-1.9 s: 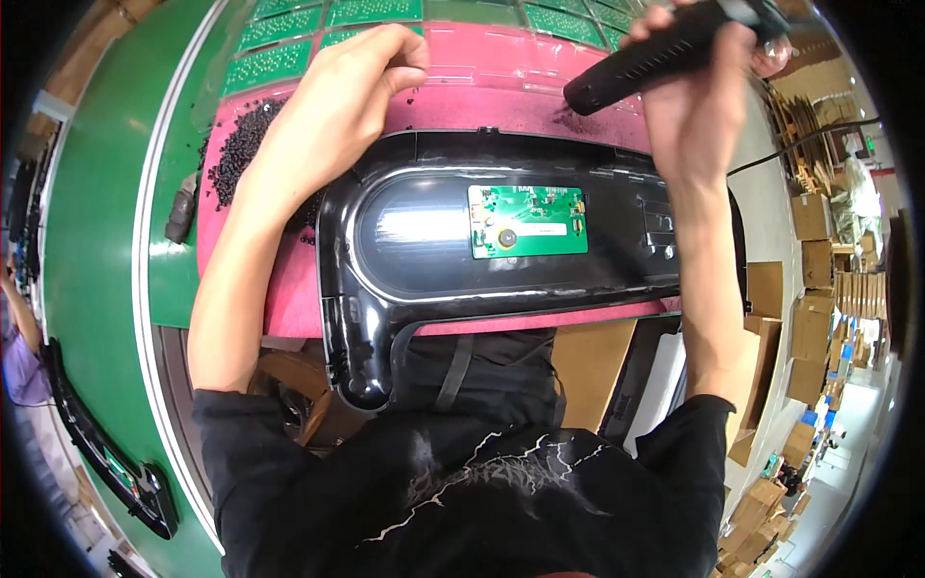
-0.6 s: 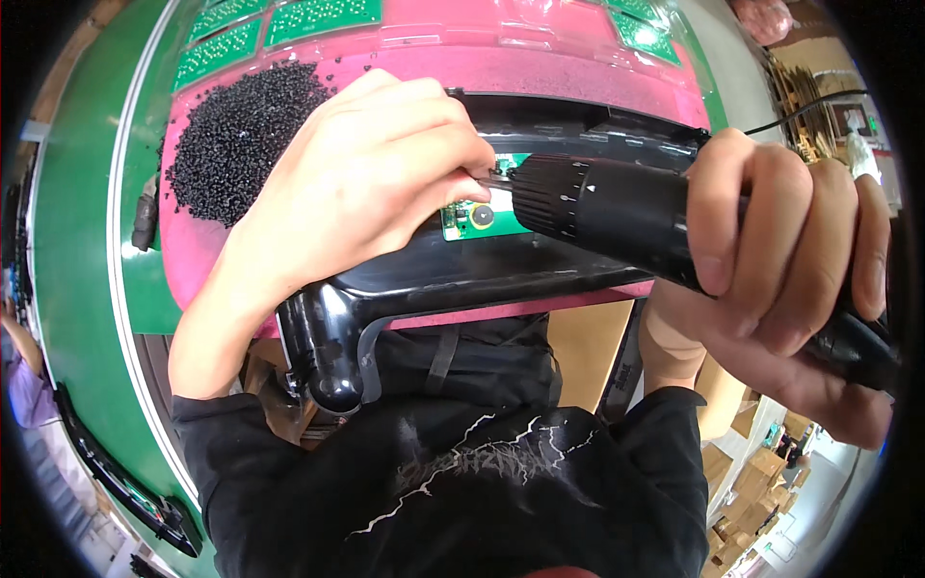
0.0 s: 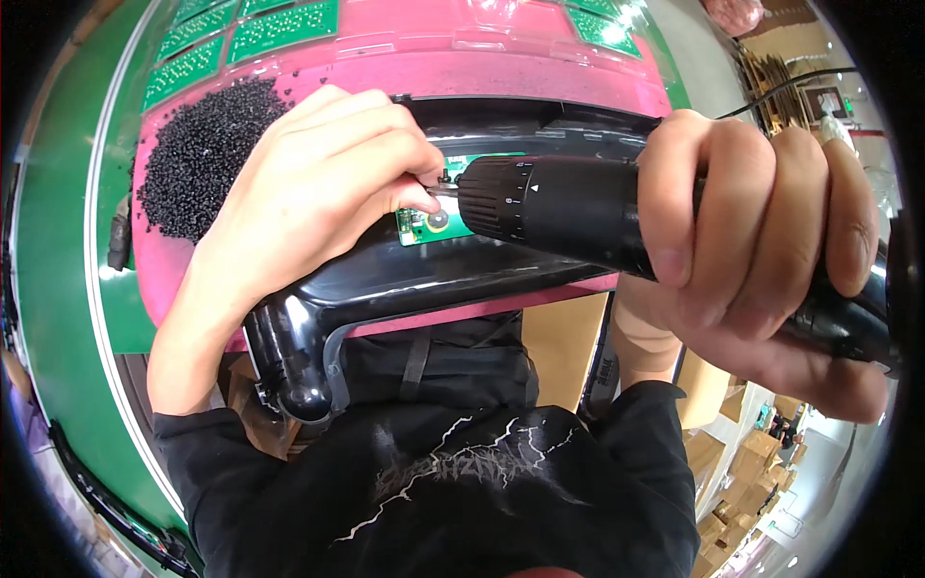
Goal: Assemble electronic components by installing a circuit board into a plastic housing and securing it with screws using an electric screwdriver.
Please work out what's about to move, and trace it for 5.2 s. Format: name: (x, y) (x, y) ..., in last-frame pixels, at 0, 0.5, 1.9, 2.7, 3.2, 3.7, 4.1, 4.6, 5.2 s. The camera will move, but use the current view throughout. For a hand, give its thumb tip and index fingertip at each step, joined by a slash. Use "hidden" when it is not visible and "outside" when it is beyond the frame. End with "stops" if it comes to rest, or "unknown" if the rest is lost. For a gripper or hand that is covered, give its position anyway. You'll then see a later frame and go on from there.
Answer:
black electric screwdriver: (643, 220) (695, 141) (646, 149) (599, 122) (580, 77) (648, 146) (631, 181) (615, 214) (688, 249)
left hand: (410, 202)/(413, 166) (432, 233)/(420, 197) (429, 185)/(432, 136) (370, 58)/(366, 64) (391, 105)/(375, 85) (415, 160)/(416, 134) (427, 164)/(425, 149) (419, 106)/(404, 104) (442, 202)/(434, 177)
right hand: (815, 440)/(843, 266) (872, 258)/(713, 63) unknown

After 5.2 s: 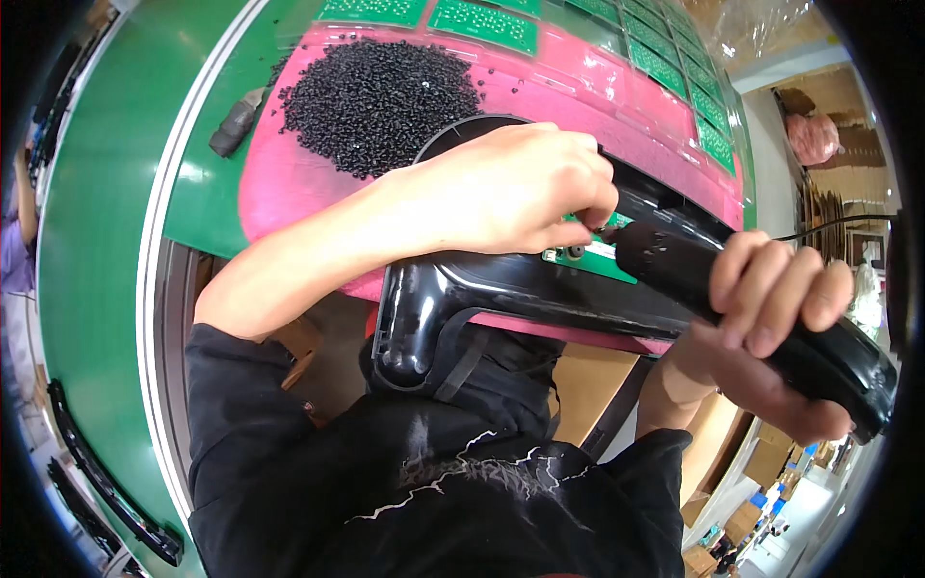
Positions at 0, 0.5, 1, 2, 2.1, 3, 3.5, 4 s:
black electric screwdriver: (744, 303) (759, 303) (750, 279) (704, 164) stops
black plastic housing: (564, 272) (564, 272) (564, 272) (670, 295) (687, 300) (82, 130) (153, 219) (153, 219)
green circuit board: (596, 251) (596, 251) (596, 251) (594, 284) (589, 290) hidden hidden (151, 245)
black plastic housing: hidden hidden hidden (638, 420) (638, 420) (592, 389) (681, 432) (642, 287)
left hand: (579, 234)/(583, 213) (604, 279)/(620, 126) (555, 129)/(589, 105) (482, 194)/(501, 171) (462, 205)/(492, 178) (47, 183)/(57, 169) (60, 133)/(64, 107) (642, 198)/(657, 154)
right hand: (813, 470)/(813, 308) (834, 408)/(799, 273) (825, 369)/(765, 250) (731, 421)/(741, 424) (715, 416)/(725, 417) (574, 427)/(592, 430) (687, 452)/(679, 444) (694, 330)/(682, 322)

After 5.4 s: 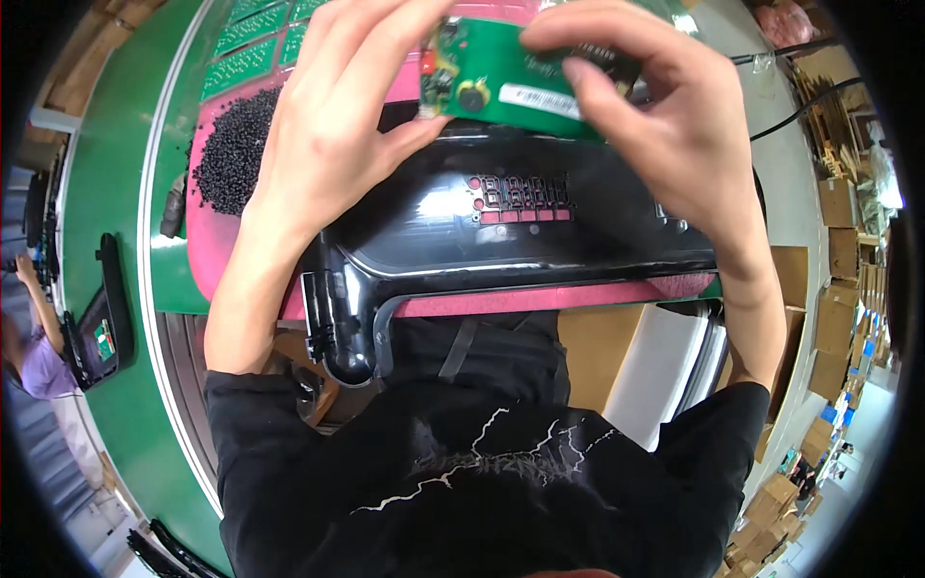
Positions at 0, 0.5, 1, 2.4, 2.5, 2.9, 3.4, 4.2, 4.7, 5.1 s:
black electric screwdriver: (614, 66) (614, 66) (614, 66) (614, 66) (614, 66) (642, 34) (600, 73) (575, 63) (643, 57) (641, 71)
green circuit board: (517, 79) (536, 209) (512, 206) (533, 185) stops
left hand: (426, 107)/outside (443, 242)/(491, 132) (444, 257)/(465, 155) (435, 193)/(433, 129) (379, 112)/(369, 82) (309, 122)/(316, 102) (417, 122)/(430, 97) (461, 126)/(472, 105) (477, 117)/(501, 107) (464, 138)/(506, 129)
right hand: (581, 57)/(553, 11) (636, 183)/(615, 161) (579, 254)/(581, 170) (626, 191)/(627, 102) (696, 119)/(709, 70) (682, 2)/outside (811, 54)/outside (863, 202)/(816, 113) (783, 90)/(696, 36) (729, 61)/(657, 39)

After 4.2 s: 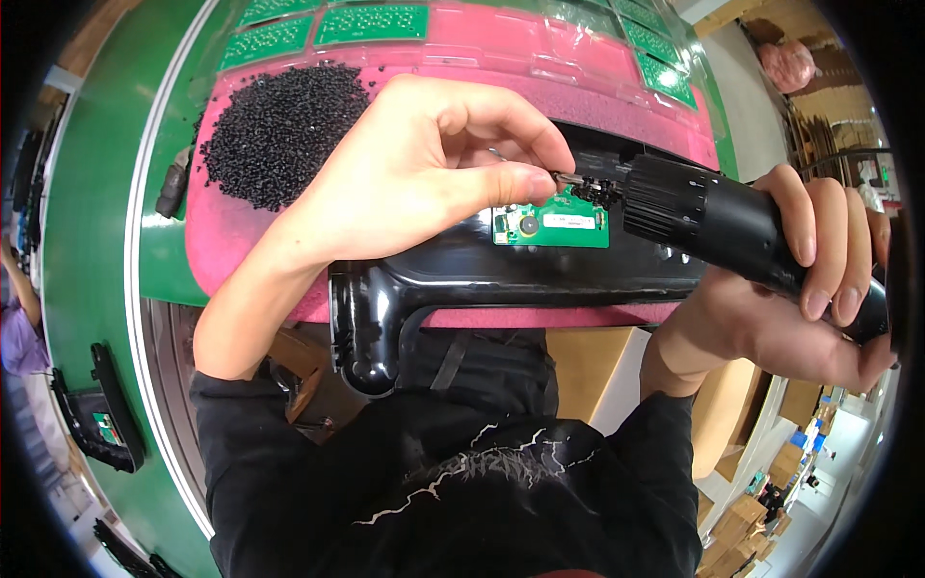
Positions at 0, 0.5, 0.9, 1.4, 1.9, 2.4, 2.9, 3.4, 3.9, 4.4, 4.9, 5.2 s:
black electric screwdriver: (744, 231) (739, 181) (714, 162) (691, 144) (694, 146) (683, 167) (653, 132) (620, 112) (591, 104) (634, 132) (596, 139) (563, 142)
left hand: (537, 186)/(551, 162) (528, 154)/(556, 148) (504, 171)/(550, 168) (488, 173)/(536, 167) (488, 160)/(524, 150) (527, 169)/(554, 137) (509, 134)/(522, 117) (487, 116)/(486, 105) (466, 157)/(457, 144) (506, 149)/(515, 131) (475, 145)/(491, 123) (466, 154)/(478, 127)
right hand: (873, 370)/(869, 288) (838, 217)/(781, 142) (790, 157)/(730, 116) (759, 123)/(699, 96) (823, 191)/(741, 102) (860, 273)/(800, 130) (830, 210)/(727, 63) (759, 108)/(615, 46) (755, 116)/(606, 38) (787, 150)/(695, 76) (734, 200)/(594, 103) (602, 124)/(518, 98)

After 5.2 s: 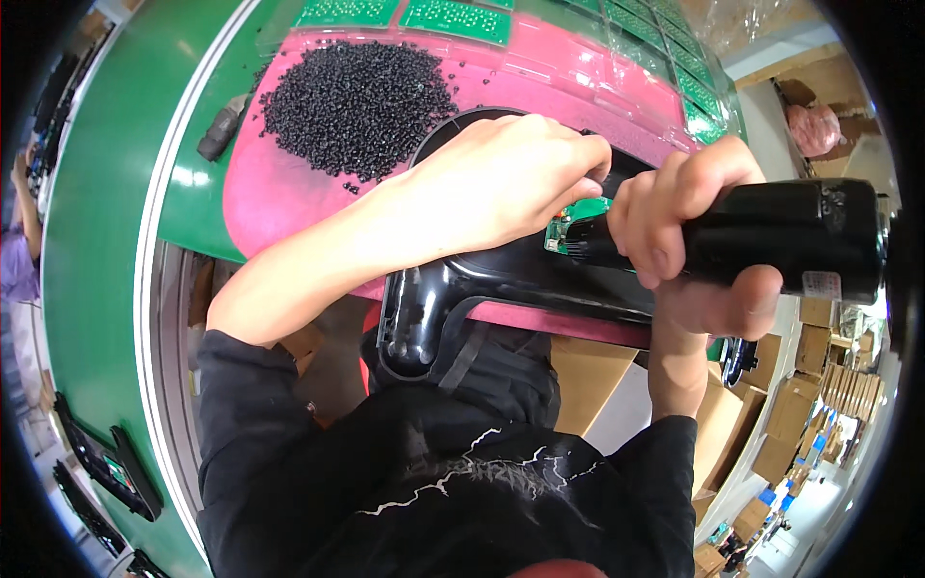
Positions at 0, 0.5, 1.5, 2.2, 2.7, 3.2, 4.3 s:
black electric screwdriver: (715, 238) (756, 277) (763, 290) (766, 294) (743, 306) (737, 317) (767, 275)
left hand: (583, 192)/(597, 167) (600, 242)/(653, 208) (591, 248)/(618, 221) (611, 297)/(661, 169) (595, 247)/(623, 219) (595, 265)/(614, 243) (583, 227)/(612, 206)
right hand: (799, 297)/(694, 190) (858, 395)/(841, 270) (826, 352)/(792, 257) (832, 375)/(804, 273) (817, 427)/(826, 323) (802, 457)/(826, 359) (826, 330)/(777, 243)

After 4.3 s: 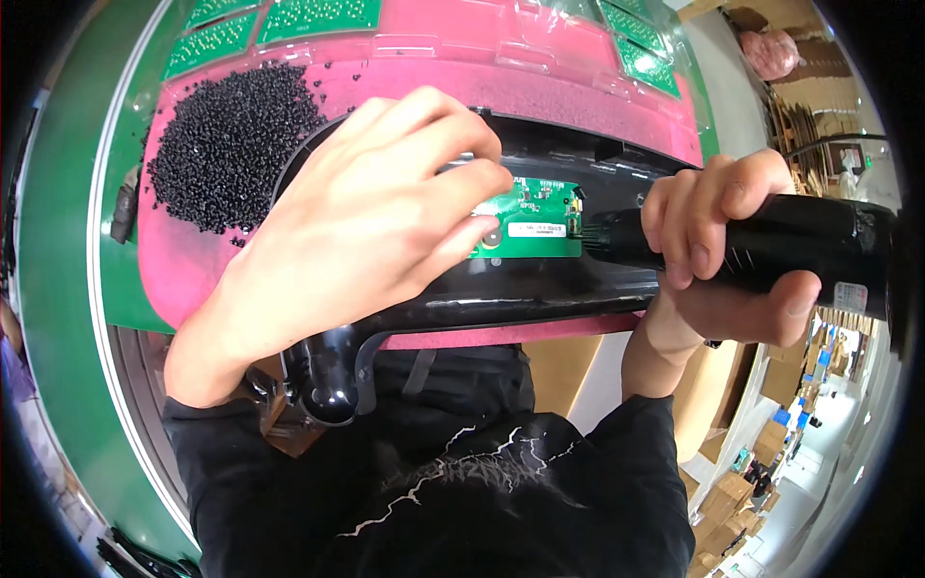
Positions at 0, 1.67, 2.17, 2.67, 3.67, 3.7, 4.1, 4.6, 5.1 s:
black electric screwdriver: (730, 243) (676, 98) stops
black plastic housing: (499, 257) hidden (30, 292) (45, 338) hidden hidden hidden hidden hidden
green circuit board: (523, 220) hidden (36, 322) (54, 348) hidden hidden hidden hidden hidden
black plastic housing: hidden hidden hidden hidden (640, 364) (640, 364) (634, 356) (606, 345) (719, 427)
left hand: (461, 226)/(489, 191) (52, 364)/(36, 339) (38, 357)/(38, 333) (49, 316)/(49, 330) (347, 327)/(312, 290) (375, 313)/(352, 292) (512, 402)/(509, 278) (524, 411)/(553, 409) (587, 446)/(623, 378)

